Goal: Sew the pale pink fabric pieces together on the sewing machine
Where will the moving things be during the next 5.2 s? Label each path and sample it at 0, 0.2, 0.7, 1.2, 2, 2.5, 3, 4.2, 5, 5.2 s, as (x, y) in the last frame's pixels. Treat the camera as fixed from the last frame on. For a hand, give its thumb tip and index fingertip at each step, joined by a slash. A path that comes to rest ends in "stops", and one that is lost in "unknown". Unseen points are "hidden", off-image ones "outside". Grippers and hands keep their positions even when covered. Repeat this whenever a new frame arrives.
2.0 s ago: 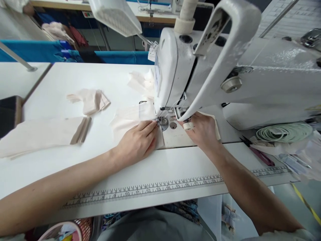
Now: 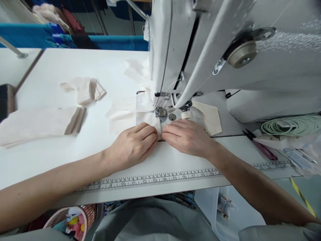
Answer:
right hand: (164, 133)/(164, 138) (163, 134)/(161, 136) (171, 139)/(168, 142) (169, 141)/(165, 142) (170, 143)/(164, 143) (172, 142)/(167, 143) (170, 141)/(165, 141) (171, 143)/(165, 143) stops

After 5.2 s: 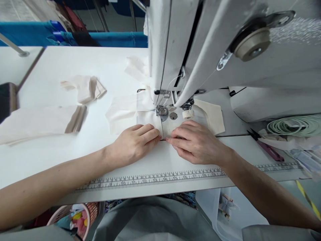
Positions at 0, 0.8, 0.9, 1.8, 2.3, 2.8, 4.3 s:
pale pink fabric panel with joined end piece: (133, 115) (133, 115) (133, 115) (133, 117) (132, 115) (132, 110) (129, 101)
left hand: (158, 139)/(159, 138) (157, 140)/(158, 139) (157, 140)/(158, 139) (160, 153)/(159, 143) (159, 152)/(159, 142) (157, 142)/(159, 132) (153, 127)/(157, 116)
right hand: (174, 143)/(167, 143) (172, 144)/(165, 141) (172, 144)/(165, 142) (170, 146)/(163, 144) (170, 144)/(163, 141) (168, 134)/(161, 129) (176, 110)/(176, 116)

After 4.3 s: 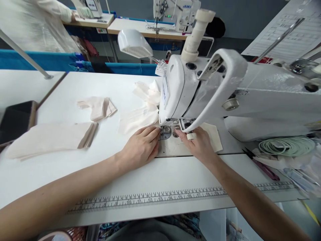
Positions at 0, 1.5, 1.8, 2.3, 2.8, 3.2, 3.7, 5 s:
pale pink fabric panel with joined end piece: (139, 121) (148, 109) stops
small pale pink fabric piece: hidden (91, 114) (109, 150) (158, 148) (159, 156) (157, 152) stops
long pale pink fabric piece: hidden hidden hidden hidden hidden hidden (43, 150) (75, 180)
left hand: (159, 144)/(162, 134) (90, 108)/(86, 111) (116, 148)/(110, 148) (156, 143)/(157, 140) (156, 185)/(162, 166) (126, 191)/(134, 174) (69, 142)/(70, 145) (113, 210)/(114, 180)
right hand: (179, 130)/(178, 135) (178, 138)/(173, 140) (180, 143)/(175, 145) (170, 161)/(165, 154) (165, 162)/(162, 149) (169, 155)/(163, 149) (172, 158)/(166, 154) (169, 164)/(163, 162)

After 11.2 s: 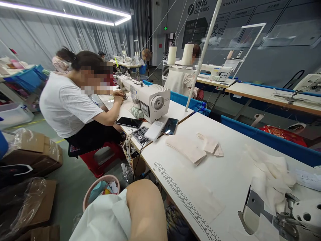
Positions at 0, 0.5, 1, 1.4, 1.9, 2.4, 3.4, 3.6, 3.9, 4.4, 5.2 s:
long pale pink fabric piece: (202, 198) (202, 198) (202, 198) (200, 195) (211, 203) (243, 233) (262, 235) (261, 235) (260, 235) (257, 234) (250, 229)

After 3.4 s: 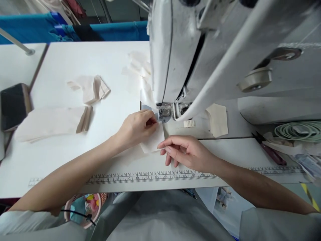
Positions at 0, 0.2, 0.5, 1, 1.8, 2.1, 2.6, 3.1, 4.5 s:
long pale pink fabric piece: (149, 141) (150, 141) (150, 141) (150, 141) (147, 141) (147, 142) (139, 145) stops
left hand: (156, 123)/(152, 127) (155, 123)/(152, 127) (155, 123)/(151, 127) (154, 123)/(151, 127) (155, 122)/(153, 124) (154, 122)/(152, 125) (141, 137)/(140, 126) (114, 148)/(113, 137) (131, 169)/(139, 162)
right hand: (164, 149)/(158, 151) (163, 149)/(158, 151) (163, 148)/(158, 151) (163, 147)/(159, 153) (162, 136)/(161, 124) (163, 135)/(161, 124) (163, 136)/(160, 124) (166, 135)/(159, 124) (168, 134)/(160, 125)

